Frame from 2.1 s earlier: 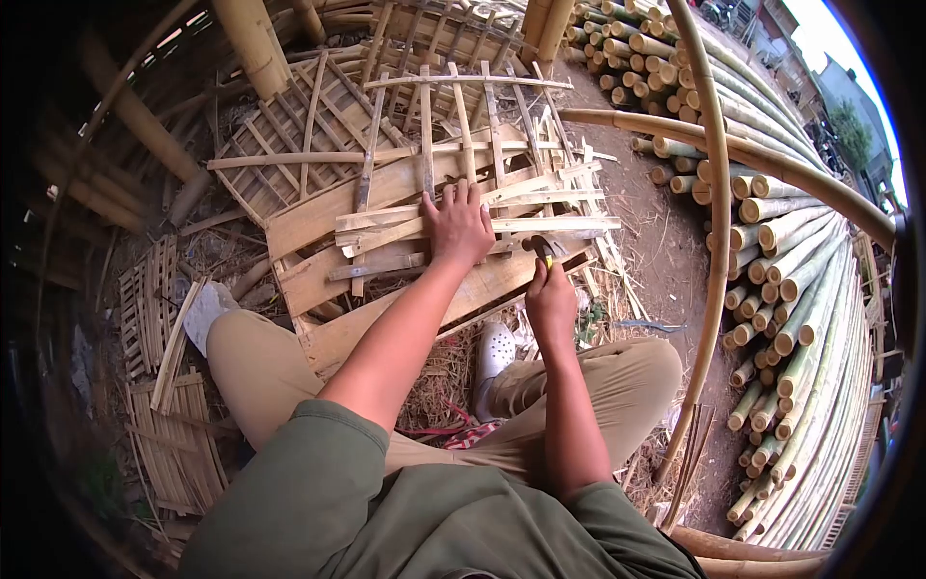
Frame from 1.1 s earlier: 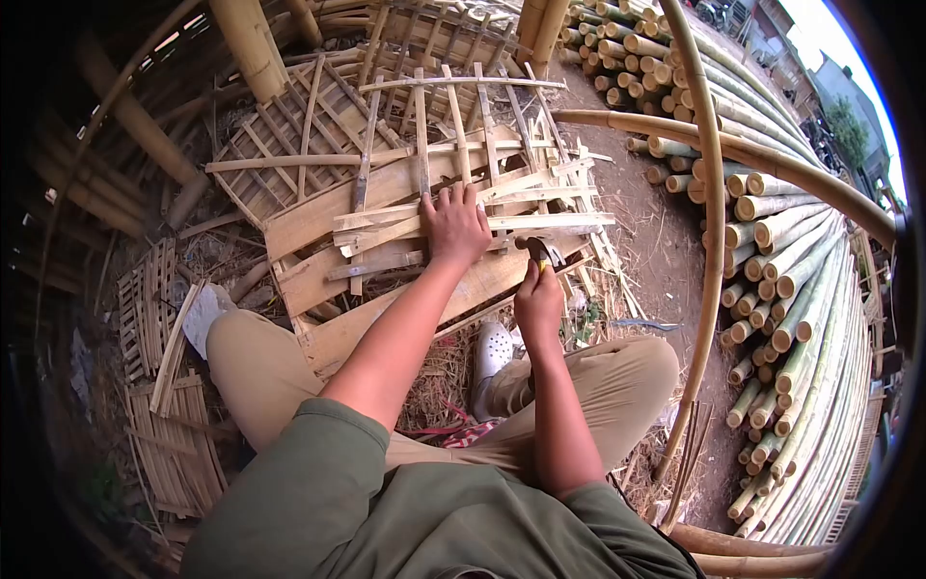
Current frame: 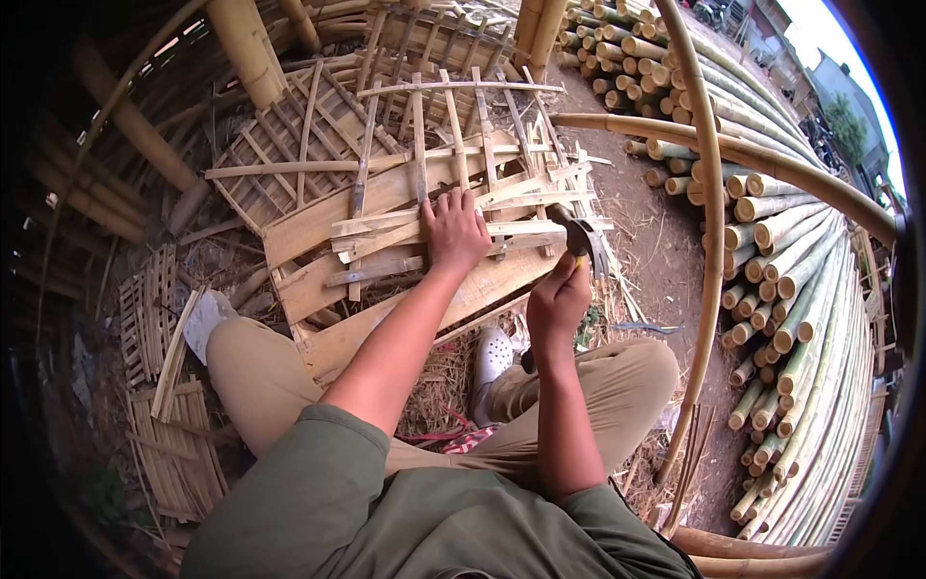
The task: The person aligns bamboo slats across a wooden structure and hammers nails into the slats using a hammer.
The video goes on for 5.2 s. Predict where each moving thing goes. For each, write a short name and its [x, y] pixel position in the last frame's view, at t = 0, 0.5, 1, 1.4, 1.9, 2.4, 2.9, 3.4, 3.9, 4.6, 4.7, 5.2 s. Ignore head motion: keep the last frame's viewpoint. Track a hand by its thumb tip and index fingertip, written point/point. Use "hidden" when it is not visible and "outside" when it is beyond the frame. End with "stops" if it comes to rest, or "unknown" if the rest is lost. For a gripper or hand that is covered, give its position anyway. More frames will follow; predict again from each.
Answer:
claw hammer with yellow and black handle: [577, 258] [543, 262] [520, 262] [534, 258] [539, 264] [544, 275] [596, 281] [548, 248] [523, 267] [521, 279] [521, 279] [508, 276]
right hand: [569, 252]/[554, 257] [535, 260]/[535, 276] [514, 264]/[519, 280] [527, 260]/[529, 274] [527, 261]/[525, 278] [553, 248]/[540, 291] [646, 274]/[589, 294] [534, 257]/[520, 275] [514, 317]/[517, 327] [515, 326]/[518, 337] [515, 326]/[518, 337] [508, 323]/[519, 330]

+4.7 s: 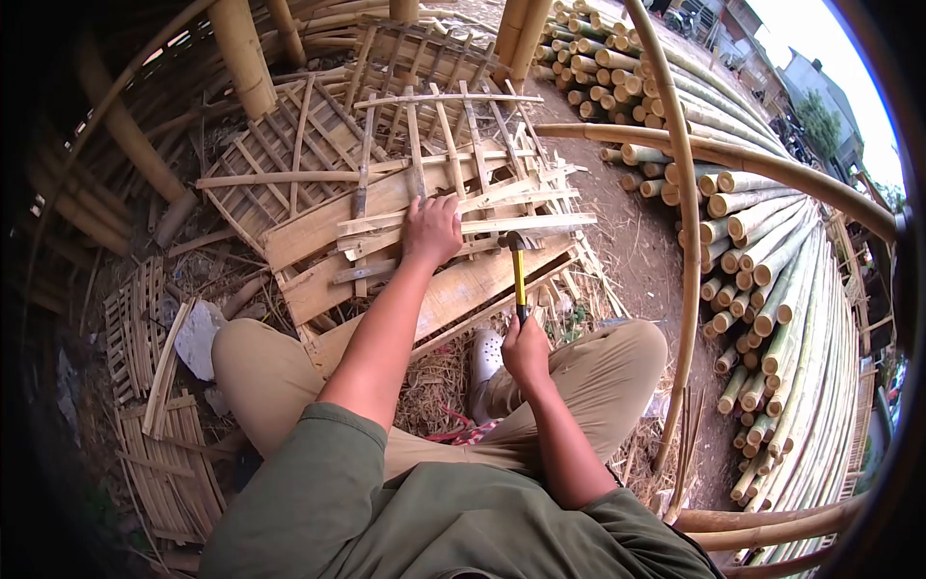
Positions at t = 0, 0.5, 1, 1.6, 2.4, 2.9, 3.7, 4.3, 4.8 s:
claw hammer with yellow and black handle: [518, 274] [506, 272] [513, 271] [512, 270] [531, 265] [517, 268] [517, 266] [561, 256] [566, 260]
bunch of loose bamboo slats: [464, 217] [464, 215] [465, 215] [464, 214] [464, 215] [462, 215] [464, 213] [473, 218] [540, 240]
left hand: [457, 216]/[455, 200] [456, 212]/[454, 197] [460, 215]/[452, 195] [459, 213]/[450, 190] [457, 216]/[449, 199] [458, 220]/[450, 201] [458, 216]/[450, 192] [462, 258]/[485, 207] [662, 405]/[596, 396]
right hand: [516, 318]/[518, 328] [509, 315]/[519, 322] [510, 315]/[511, 323] [502, 314]/[503, 326] [518, 308]/[517, 318] [510, 309]/[512, 321] [514, 306]/[514, 320] [543, 293]/[533, 311] [545, 289]/[531, 306]

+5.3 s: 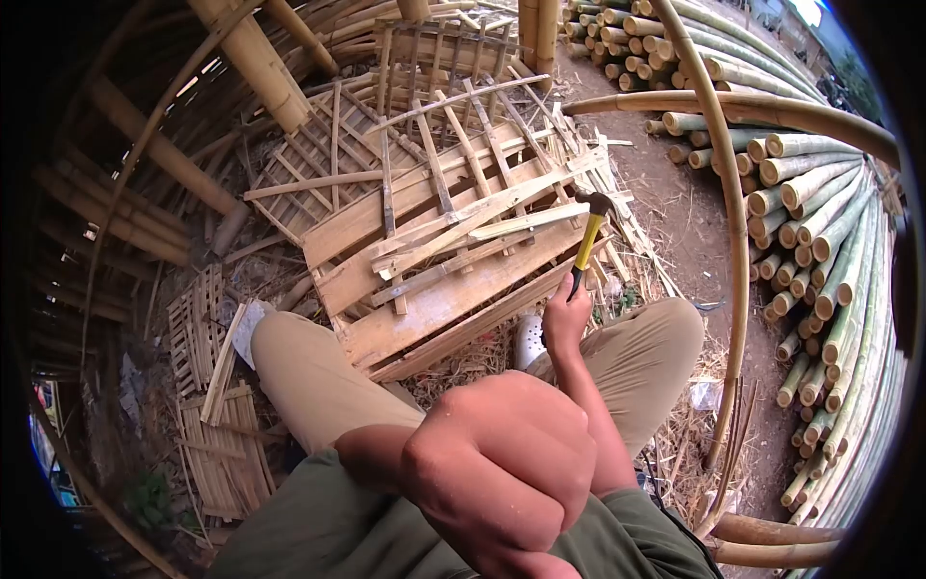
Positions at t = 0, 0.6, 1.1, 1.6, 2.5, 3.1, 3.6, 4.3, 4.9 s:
claw hammer with yellow and black handle: [587, 240] [579, 239] [583, 239] [587, 238] [552, 265] [549, 260] [549, 266] [558, 262] [548, 257]
left hand: outside/[544, 531] [569, 560]/[538, 496] [514, 237]/[508, 194] [512, 219]/[498, 181] [511, 212]/[493, 184] [493, 204]/[474, 182] stops
right hand: [567, 274]/[558, 292] [561, 273]/[553, 293] [565, 275]/[556, 293] [567, 269]/[556, 291] [546, 305]/[546, 321] [545, 303]/[554, 315] [542, 305]/[543, 316] [554, 302]/[551, 316] [546, 298]/[550, 314]

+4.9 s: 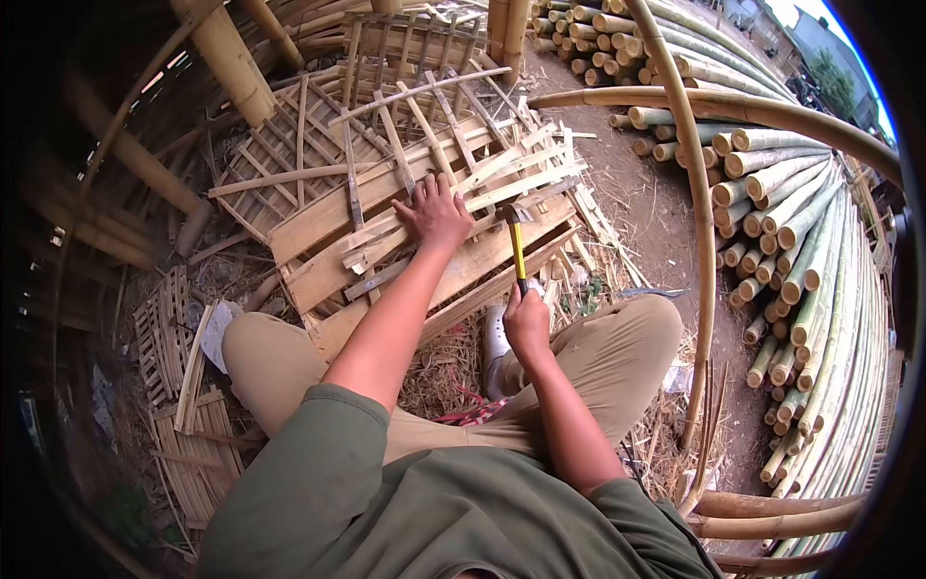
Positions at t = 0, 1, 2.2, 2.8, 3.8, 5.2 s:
claw hammer with yellow and black handle: [518, 248] [569, 228] [474, 263] stops
bamboo lattice frame: [438, 155] [432, 152] [413, 162] [402, 170] stops
bunch of loose bamboo slats: [460, 200] [464, 157] [423, 173] [398, 191] [406, 196] [406, 195]
left hand: [457, 196]/[443, 180] [470, 181]/[470, 140] [404, 231]/[417, 187] [405, 242]/[414, 197] [427, 246]/[431, 196] [430, 243]/[423, 199]
right hand: [517, 288]/[521, 304] [554, 260]/[540, 280] [468, 267]/[501, 236] [436, 241]/[442, 190] [438, 241]/[446, 200] [451, 233]/[449, 191]

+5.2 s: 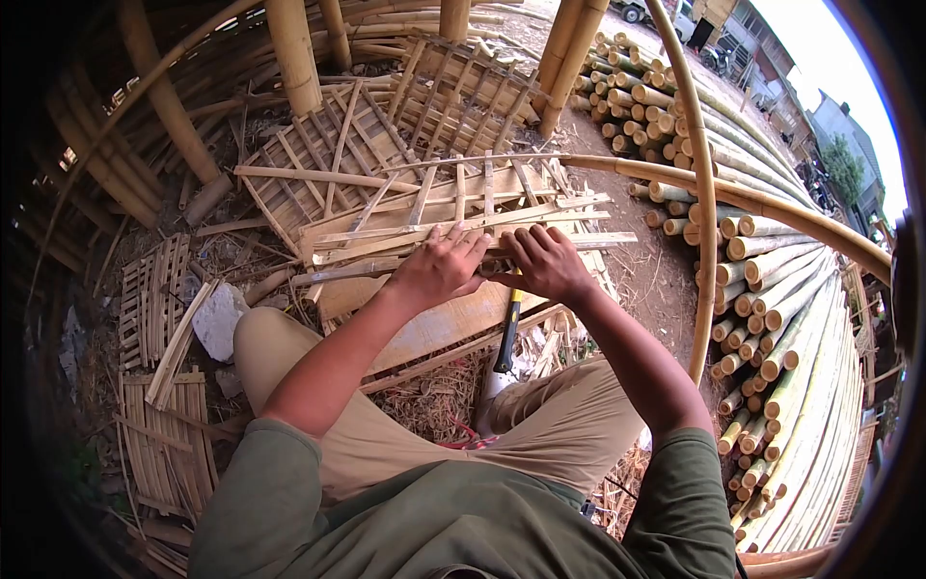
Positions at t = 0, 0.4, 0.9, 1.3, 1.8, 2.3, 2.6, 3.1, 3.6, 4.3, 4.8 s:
claw hammer with yellow and black handle: [512, 311] [512, 311] [512, 311] [512, 311] [535, 280] [650, 279] [650, 278] [630, 270] [612, 260] [613, 260] [605, 255]
bamboo lattice frame: [460, 204] [460, 203] [461, 205] [465, 203] [487, 194] [519, 197] [530, 192] [538, 191] [518, 192] [535, 184] [524, 181]
bunch of loose bamboo slats: [466, 230] [467, 229] [467, 231] [472, 234] [493, 219] [542, 209] [554, 214] [562, 212] [549, 215] [562, 217] [558, 215]
left hand: [477, 279]/[482, 238] [477, 279]/[480, 236] [477, 278]/[479, 237] [481, 282]/[485, 241] [513, 254]/[515, 215] [579, 233]/[568, 217] [592, 240]/[582, 212] [565, 211]/[558, 190] [550, 218]/[530, 194] [565, 246]/[555, 206] [556, 232]/[551, 198]
right hand: [500, 275]/[509, 236] [500, 273]/[509, 234] [501, 273]/[508, 235] [524, 300]/[546, 316] [535, 323]/[539, 331] [625, 297]/[621, 305] [624, 295]/[622, 303] [613, 291]/[604, 306] [600, 285]/[591, 297] [600, 284]/[590, 297] [597, 280]/[592, 288]

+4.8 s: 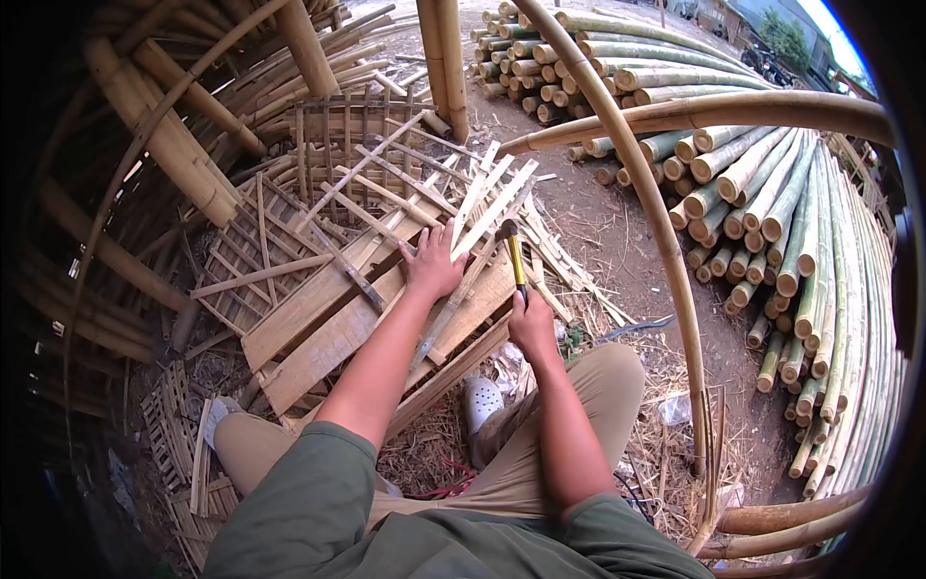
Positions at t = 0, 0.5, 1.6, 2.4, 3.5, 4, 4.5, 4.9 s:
claw hammer with yellow and black handle: [517, 261] [517, 253] [530, 257] [508, 269] [508, 270] [508, 268] [514, 241] [503, 236]
bunch of loose bamboo slats: [460, 234] [455, 238] [455, 239] [451, 248] [449, 248] stops
left hand: [463, 254]/[446, 219] [451, 246]/[430, 240] [451, 252]/[429, 240] [436, 250]/[430, 241] [440, 252]/[433, 244] [441, 250]/[433, 243] [469, 262]/[430, 225] [474, 269]/[439, 228]
right hand: [517, 291]/[520, 299] [518, 290]/[524, 297] [527, 294]/[527, 306] [511, 303]/[518, 315] [513, 299]/[518, 312] [512, 299]/[517, 308] [519, 263]/[528, 258] [503, 250]/[507, 242]

